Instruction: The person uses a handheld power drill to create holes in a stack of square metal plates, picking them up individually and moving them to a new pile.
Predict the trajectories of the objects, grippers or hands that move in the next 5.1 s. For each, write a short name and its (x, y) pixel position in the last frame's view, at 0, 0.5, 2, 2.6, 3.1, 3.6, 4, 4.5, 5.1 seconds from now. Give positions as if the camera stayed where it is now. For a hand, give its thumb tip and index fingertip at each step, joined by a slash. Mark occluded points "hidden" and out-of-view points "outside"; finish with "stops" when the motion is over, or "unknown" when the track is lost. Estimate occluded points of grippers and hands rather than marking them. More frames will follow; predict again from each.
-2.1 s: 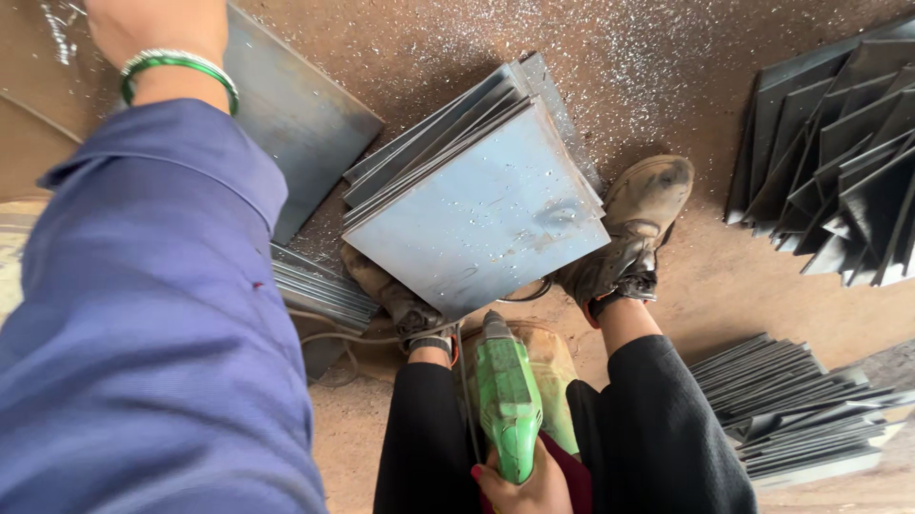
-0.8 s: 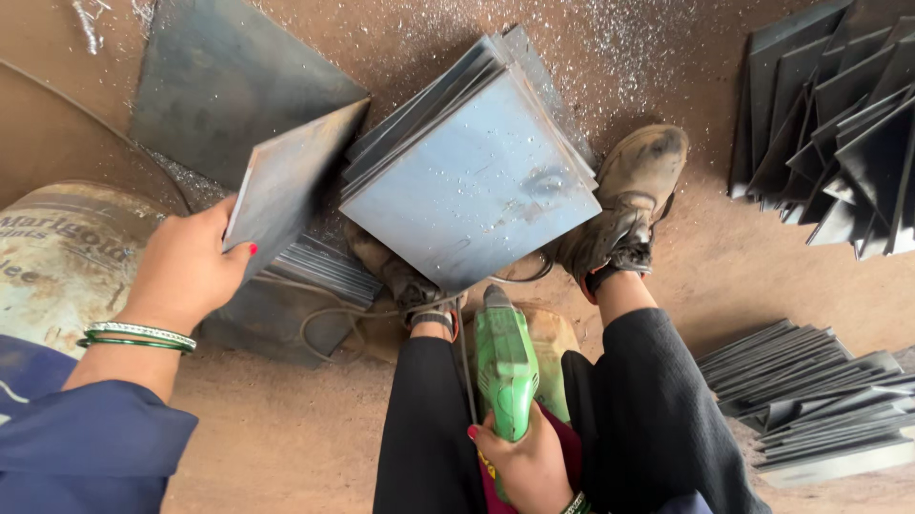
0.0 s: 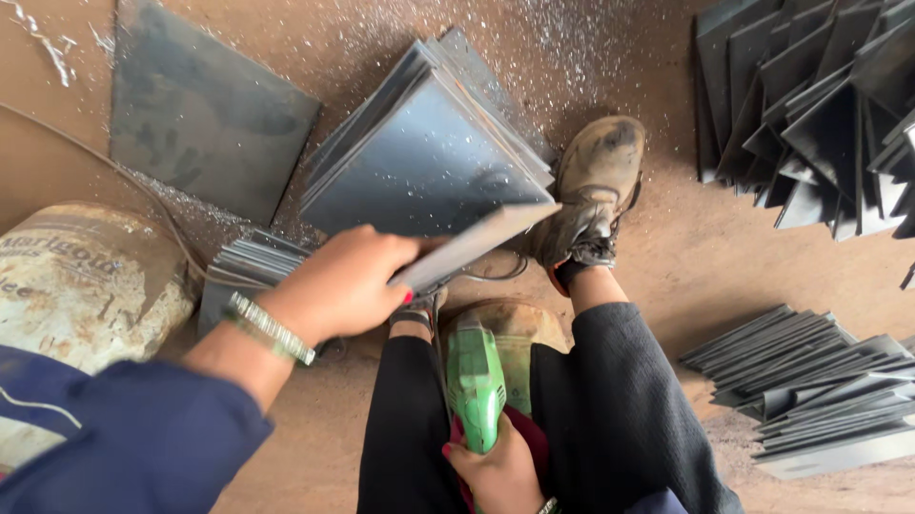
green power drill: (475, 378) (473, 369) (445, 284) (444, 271) (458, 272) (468, 243) (464, 231) stops
blue-grey square metal plate: (450, 257) (439, 169) stops
left hand: (408, 286)/(433, 258) (418, 140)/(404, 64) (460, 252)/(462, 247) (460, 227)/(464, 230) (473, 226)/(446, 197) (472, 263)/(461, 220) (471, 255)/(466, 219) (472, 253)/(468, 217) (475, 248)/(473, 212)
right hand: (447, 448)/(464, 415) (447, 445)/(468, 423) (424, 378)/(453, 338) (426, 357)/(456, 323) (427, 357)/(454, 313) (420, 352)/(453, 307) (420, 343)/(453, 296) stops

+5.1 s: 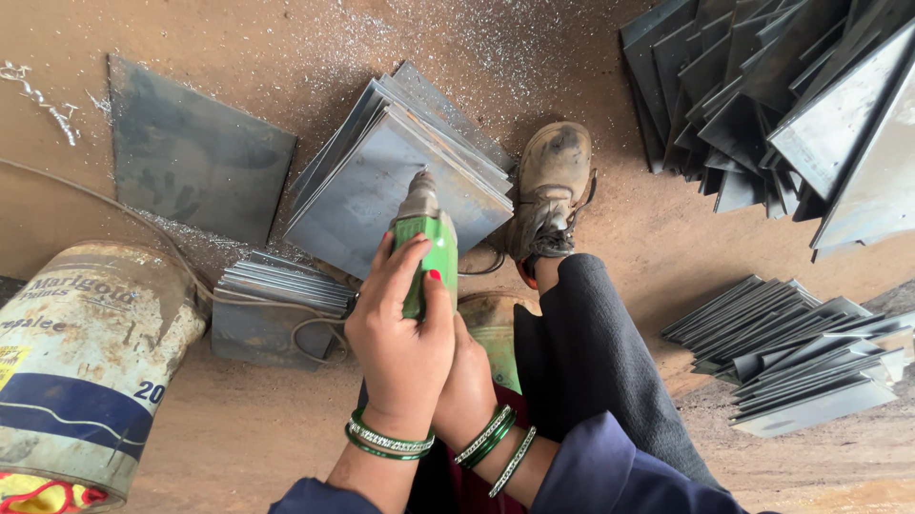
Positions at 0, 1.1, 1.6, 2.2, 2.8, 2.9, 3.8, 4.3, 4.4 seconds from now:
green power drill: (425, 250) (436, 250) (442, 225) (441, 218) (448, 222) (455, 232) stops
left hand: (429, 274)/(424, 242) (453, 261)/(442, 244) (468, 254)/(464, 235) (468, 246)/(461, 228) (467, 245)/(461, 224) (468, 255)/(463, 231) stops
right hand: (394, 355)/(424, 308) (414, 340)/(423, 322) (418, 330)/(406, 317) (443, 318)/(422, 310) (429, 339)/(443, 305) (424, 355)/(446, 307) (419, 342)/(451, 309) (416, 339)/(451, 302) (418, 340)/(451, 301)

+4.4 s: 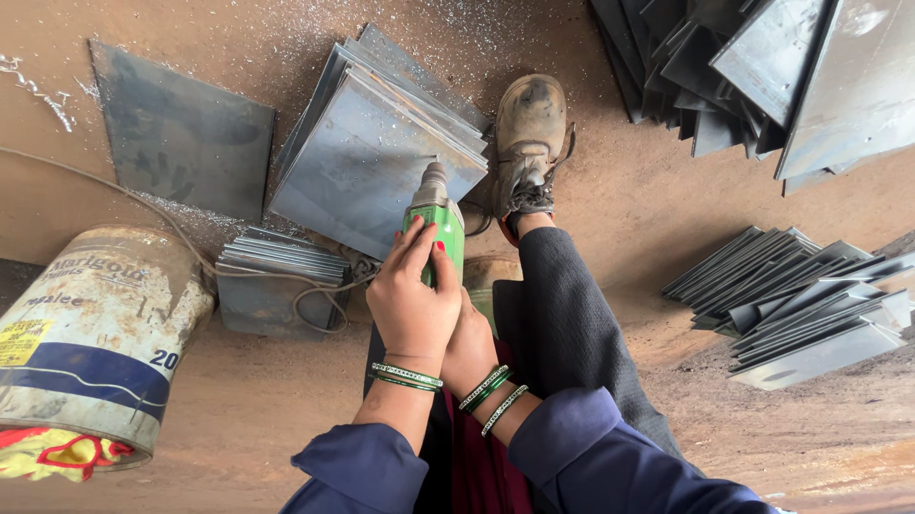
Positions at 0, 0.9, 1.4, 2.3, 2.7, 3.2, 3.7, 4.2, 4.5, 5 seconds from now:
green power drill: (435, 228) (435, 226) (431, 225) (430, 214) (414, 230) (371, 257) (372, 251) (374, 247) (372, 241) (362, 236)
left hand: (439, 250)/(435, 226) (446, 241)/(440, 224) (453, 237)/(443, 225) (443, 238)/(438, 221) (419, 238)/(416, 223) (356, 270)/(351, 253) (360, 265)/(355, 247) (361, 262)/(357, 246) (366, 254)/(360, 240) (367, 244)/(360, 236)
right hand: (410, 323)/(440, 289) (419, 320)/(426, 305) (418, 316)/(420, 308) (429, 312)/(429, 301) (392, 319)/(411, 292) (359, 347)/(389, 312) (363, 339)/(392, 307) (363, 338)/(392, 305) (364, 334)/(388, 300) (356, 333)/(367, 304)

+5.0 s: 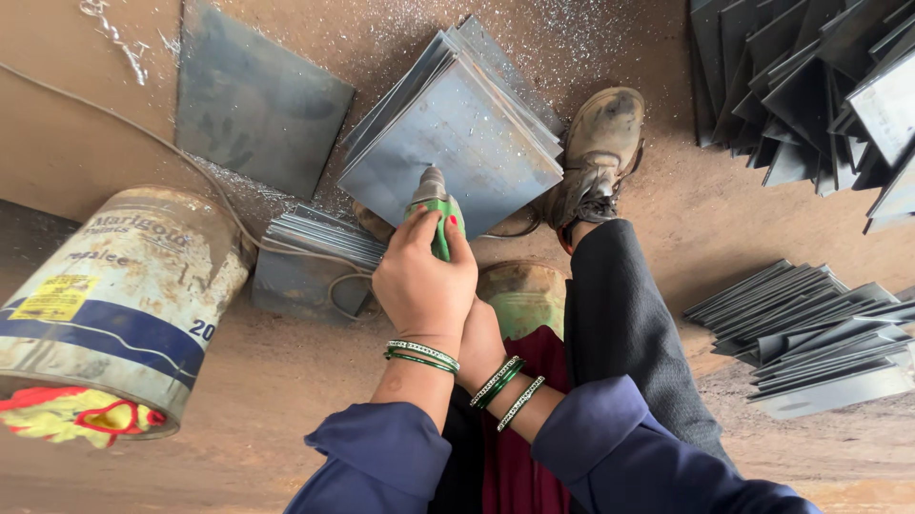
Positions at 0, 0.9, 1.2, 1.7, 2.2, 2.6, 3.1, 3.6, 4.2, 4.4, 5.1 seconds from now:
green power drill: (433, 216) (438, 219) (431, 212) (450, 212) (449, 212) (445, 210) (448, 207) (444, 208) (445, 207) (455, 203) (457, 197)
left hand: (445, 222)/(435, 214) (439, 227)/(435, 214) (437, 222)/(433, 206) (447, 223)/(446, 204) (448, 222)/(445, 204) (447, 223)/(444, 206) (447, 223)/(445, 204) (445, 222)/(442, 205) (450, 217)/(447, 200) (465, 211)/(460, 194) (465, 209)/(463, 190)
right hand: (413, 318)/(422, 290) (415, 320)/(419, 295) (416, 316)/(420, 300) (418, 309)/(442, 278) (417, 307)/(443, 277) (415, 307)/(440, 276) (415, 306)/(438, 274) (416, 305)/(440, 273) (420, 306)/(425, 288) (437, 304)/(435, 296) (437, 299)/(433, 289)

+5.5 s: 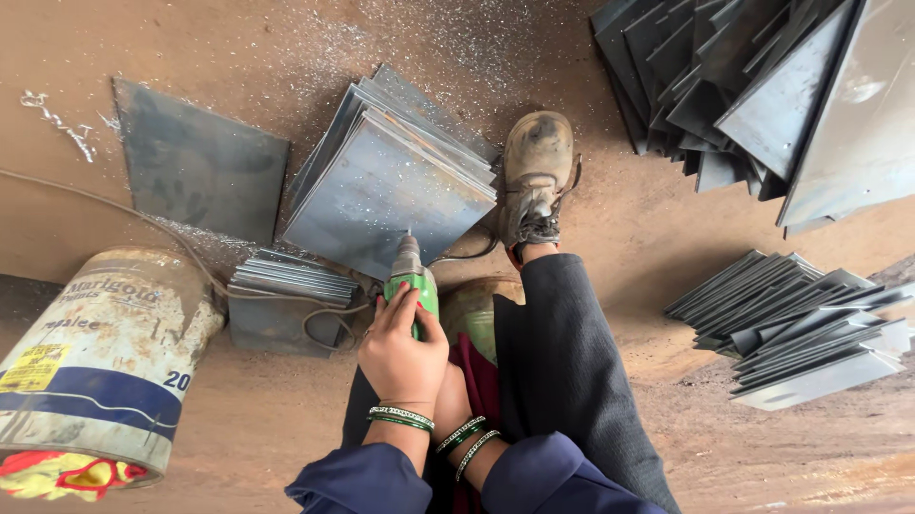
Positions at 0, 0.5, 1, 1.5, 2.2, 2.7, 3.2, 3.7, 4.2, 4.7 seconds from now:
green power drill: (410, 288) (418, 284) (388, 322) (463, 335) (389, 396) (400, 378) (407, 369) (411, 371) (405, 359) (407, 355)
dark grey square metal plate: (203, 166) (203, 166) (203, 166) (203, 166) (203, 166) (238, 212) (234, 197) (259, 223) (234, 230) (145, 201)
left hand: (418, 310)/(416, 294) (424, 301)/(420, 285) (398, 346)/(386, 327) (391, 313)/(379, 297) (205, 217)/(189, 199) (192, 208)/(166, 194) (190, 211)/(158, 192) (202, 232)/(190, 224) (194, 255)/(167, 250) (136, 267)/(117, 263)
right hand: (407, 371)/(404, 358) (409, 366)/(405, 356) (463, 360)/(463, 337) (461, 390)/(463, 352) (408, 474)/(400, 427) (408, 461)/(407, 409) (412, 452)/(413, 408) (414, 448)/(416, 400) (411, 442)/(405, 402) (409, 434)/(406, 401)

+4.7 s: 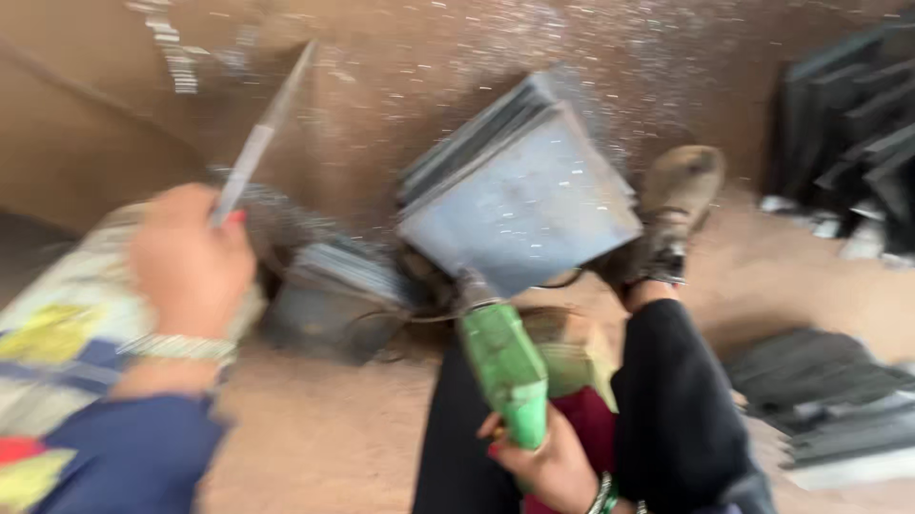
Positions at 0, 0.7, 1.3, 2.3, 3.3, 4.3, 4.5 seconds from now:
green power drill: (502, 360) (471, 373) (483, 382) (492, 389) (495, 368) (561, 287) (558, 286)
dark grey square metal plate: (263, 137) (304, 183) (531, 231) (527, 154) (538, 167) (546, 209) (546, 209)
left hand: (226, 214)/(207, 206) (250, 251)/(227, 243) (487, 257)/(474, 239) (616, 195)/(630, 108) (528, 140)/(460, 65) (587, 251)/(581, 248) (591, 252)/(586, 250)
right hand: (500, 452)/(497, 412) (488, 468)/(481, 415) (502, 460)/(502, 405) (511, 449)/(507, 396) (511, 439)/(505, 393) (543, 369)/(560, 332) (543, 368)/(559, 331)

